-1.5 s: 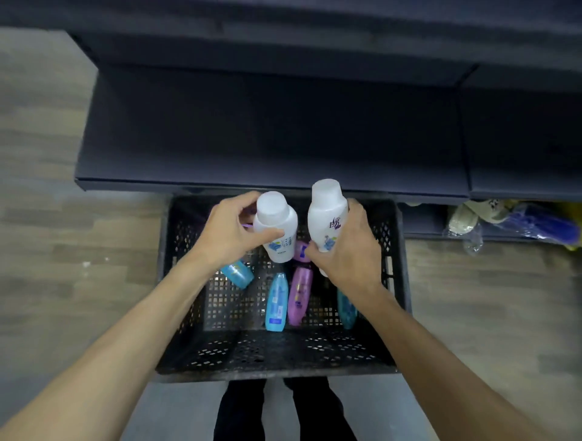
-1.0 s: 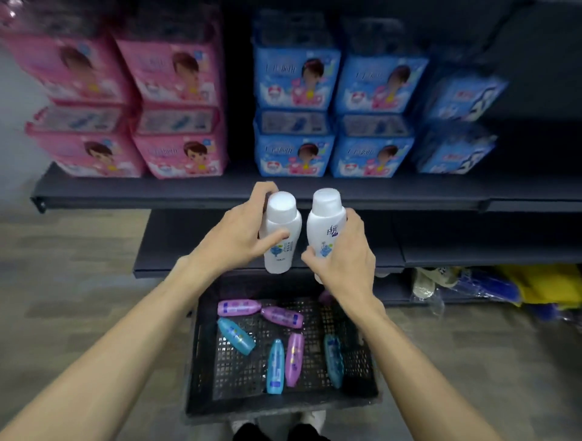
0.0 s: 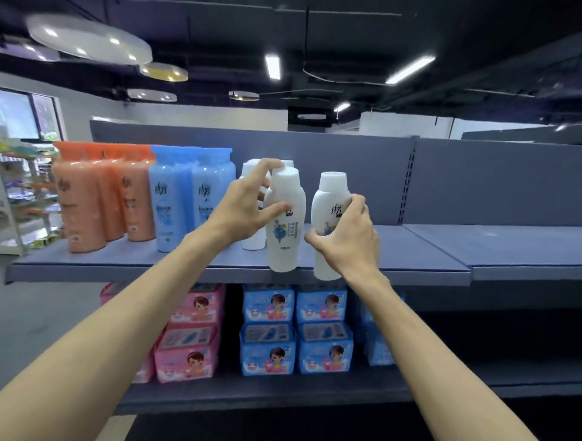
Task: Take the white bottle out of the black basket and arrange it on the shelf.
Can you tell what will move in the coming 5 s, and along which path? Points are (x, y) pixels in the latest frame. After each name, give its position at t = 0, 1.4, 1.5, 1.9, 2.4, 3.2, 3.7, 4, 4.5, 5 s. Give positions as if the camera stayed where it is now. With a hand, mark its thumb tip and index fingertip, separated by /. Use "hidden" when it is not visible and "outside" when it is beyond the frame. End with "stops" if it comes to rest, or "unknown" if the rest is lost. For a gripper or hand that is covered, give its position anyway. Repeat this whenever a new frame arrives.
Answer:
white shampoo bottle: (285, 219) (293, 214) (292, 213) (293, 210) (310, 210) (301, 207) (295, 201) (289, 195) (286, 193) (287, 190)
white shampoo bottle: (329, 224) (334, 216) stops
left hand: (290, 205)/(284, 167) (297, 230)/(283, 178) (300, 238)/(282, 191) (300, 243)/(278, 219) (311, 247)/(296, 234) (313, 237)/(287, 222) (303, 228)/(284, 216) (298, 223)/(279, 212) (293, 219)/(276, 208) (291, 222)/(278, 209)
right hand: (310, 230)/(344, 208) (319, 224)/(349, 207) (320, 228)/(350, 209) (321, 232)/(349, 213) (323, 232)/(351, 212) (324, 231)/(352, 212) (324, 229)/(352, 213) (324, 229)/(351, 213) (324, 228)/(350, 213) (322, 234)/(346, 219)

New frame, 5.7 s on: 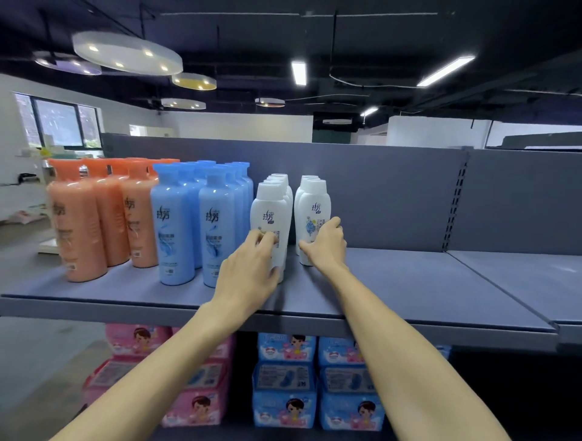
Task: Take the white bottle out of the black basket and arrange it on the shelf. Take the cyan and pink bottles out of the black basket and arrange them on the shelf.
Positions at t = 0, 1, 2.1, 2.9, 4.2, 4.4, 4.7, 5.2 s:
left hand: (275, 262)/(273, 242) (271, 276)/(268, 252) outside outside outside outside outside outside
right hand: (301, 242)/(327, 229) (294, 242)/(319, 232) outside outside outside outside outside outside

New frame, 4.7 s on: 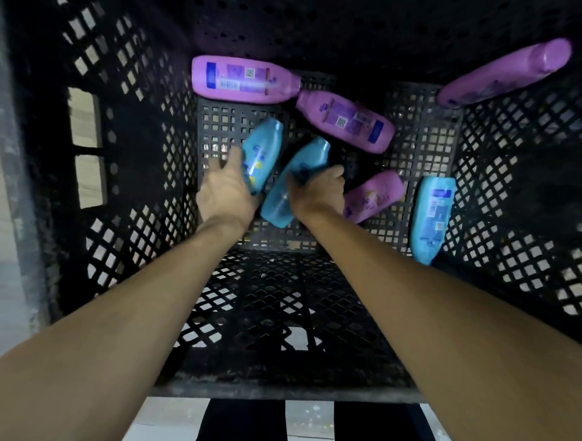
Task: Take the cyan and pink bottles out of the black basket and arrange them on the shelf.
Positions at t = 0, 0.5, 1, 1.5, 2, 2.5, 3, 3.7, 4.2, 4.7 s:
left hand: (259, 195)/(237, 161) (270, 186)/(239, 154) (371, 180)/(187, 47) unknown
right hand: (284, 170)/(321, 174) (293, 197)/(323, 176) (454, 175)/outside unknown

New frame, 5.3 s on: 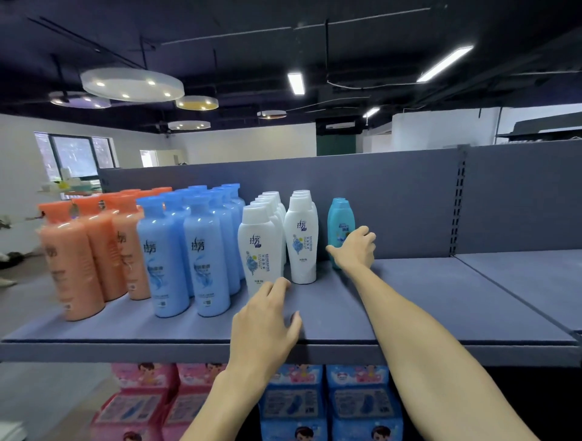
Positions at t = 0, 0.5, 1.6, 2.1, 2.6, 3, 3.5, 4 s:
left hand: (299, 308)/(291, 289) (292, 335)/(283, 309) outside outside outside outside outside outside
right hand: (328, 250)/(358, 238) (323, 317)/(337, 289) outside outside outside outside outside outside

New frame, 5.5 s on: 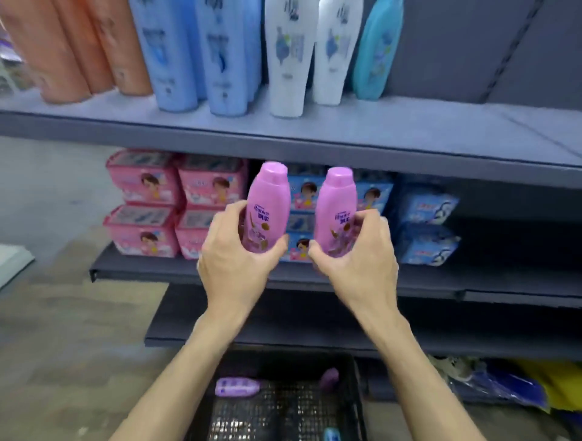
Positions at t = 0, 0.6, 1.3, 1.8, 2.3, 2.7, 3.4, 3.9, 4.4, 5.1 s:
pink bottle: (267, 210) (401, 55) (438, 51) (421, 49) (425, 46) (439, 7) (439, 7) (439, 7) hidden hidden
pink bottle: (336, 215) (494, 69) (532, 77) (528, 79) (528, 78) (468, 67) (426, 54) (422, 59) stops
left hand: (290, 239)/(257, 208) (441, 73)/(390, 55) (451, 75)/(421, 65) (434, 68)/(407, 57) (433, 73)/(409, 58) (435, 70)/(422, 49) (405, 88)/(401, 72) (417, 91)/(412, 68) (344, 204)/(337, 183) (297, 399)/(289, 381)
right hand: (310, 243)/(347, 225) (451, 97)/(508, 84) (499, 97)/(544, 88) (497, 99)/(539, 89) (497, 99)/(539, 89) (443, 88)/(479, 75) (407, 77)/(439, 65) (424, 78)/(454, 57) (365, 184)/(380, 160) (331, 404)/(339, 389)

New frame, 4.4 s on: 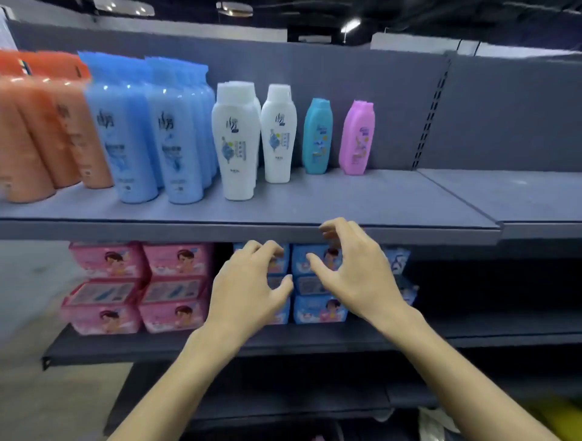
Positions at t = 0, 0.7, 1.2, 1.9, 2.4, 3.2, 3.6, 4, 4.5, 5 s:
pink bottle: hidden outside outside outside outside outside outside (223, 399) (250, 266) (337, 168)
pink bottle: hidden outside outside outside outside outside outside (264, 392) (314, 261) (401, 159)
left hand: (291, 274)/(285, 254) outside outside outside outside outside outside (243, 422)/(219, 412) (278, 292)/(242, 268) (362, 183)/(324, 168)
right hand: (308, 255)/(320, 232) outside outside outside outside outside outside (251, 420)/(273, 398) (289, 286)/(326, 267) (377, 178)/(421, 160)

